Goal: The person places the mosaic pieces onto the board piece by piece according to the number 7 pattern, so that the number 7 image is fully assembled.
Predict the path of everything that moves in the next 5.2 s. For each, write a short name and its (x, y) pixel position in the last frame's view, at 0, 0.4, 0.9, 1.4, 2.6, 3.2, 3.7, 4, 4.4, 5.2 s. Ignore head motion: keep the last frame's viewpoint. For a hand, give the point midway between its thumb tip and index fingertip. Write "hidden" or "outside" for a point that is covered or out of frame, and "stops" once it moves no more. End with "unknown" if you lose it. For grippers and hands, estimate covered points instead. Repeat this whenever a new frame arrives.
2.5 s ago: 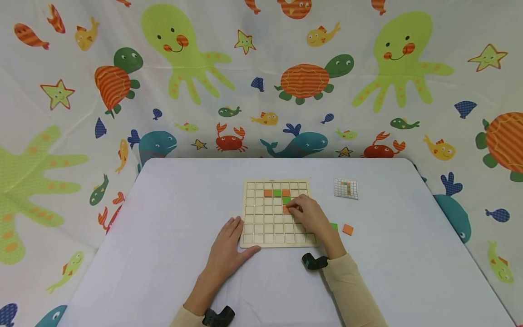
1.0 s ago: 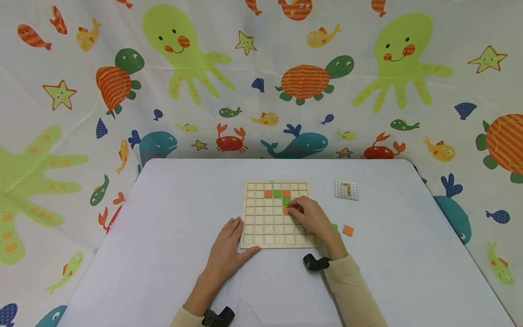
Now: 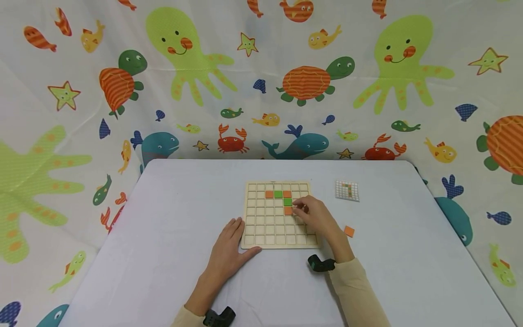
right hand: (289, 209) (294, 209) (303, 211) (311, 213) (325, 223) (329, 230) (330, 230) (330, 230) (330, 229) (330, 222)

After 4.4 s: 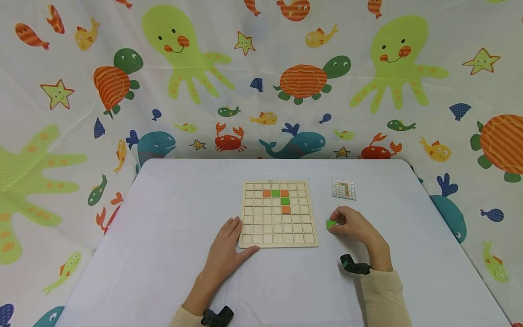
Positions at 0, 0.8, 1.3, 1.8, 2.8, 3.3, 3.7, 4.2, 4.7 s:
green square mosaic tile: (331, 224) (329, 220) (328, 217) (324, 216) (320, 214) (314, 212) (308, 210) (304, 209) (301, 207)
right hand: (327, 227) (327, 221) (327, 218) (323, 216) (319, 214) (313, 212) (307, 209) (302, 208) (299, 207)

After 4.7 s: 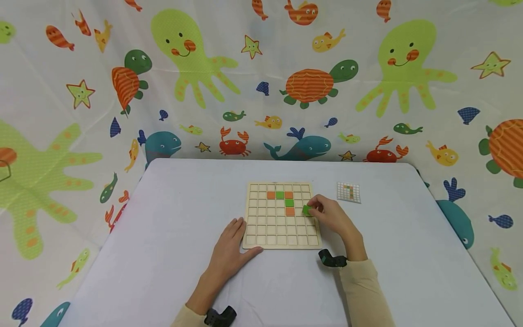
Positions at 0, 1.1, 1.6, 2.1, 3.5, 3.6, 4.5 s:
green square mosaic tile: (306, 210) (296, 214) (292, 218) stops
right hand: (304, 209) (294, 214) (289, 217) stops

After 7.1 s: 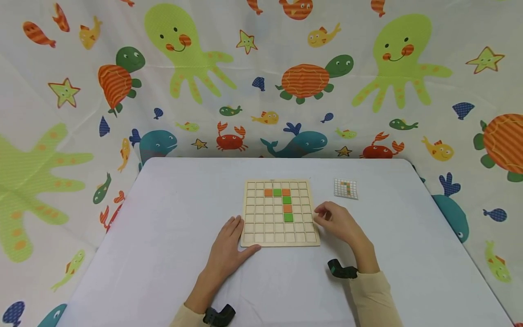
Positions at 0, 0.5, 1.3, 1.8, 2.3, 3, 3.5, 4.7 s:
right hand: (311, 217) (318, 217) (331, 216) (335, 221) (338, 226) (340, 230) (340, 229) (343, 223)

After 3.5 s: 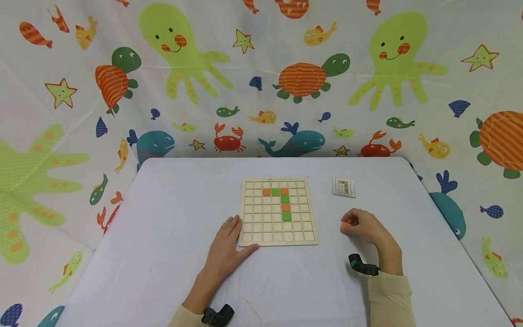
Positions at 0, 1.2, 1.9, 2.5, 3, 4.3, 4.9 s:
orange square mosaic tile: (346, 226) (348, 220) (344, 217) (337, 214) (329, 213) (312, 216) (302, 218)
right hand: (338, 228) (341, 221) (341, 219) (333, 216) (327, 215) (308, 217) (298, 220)

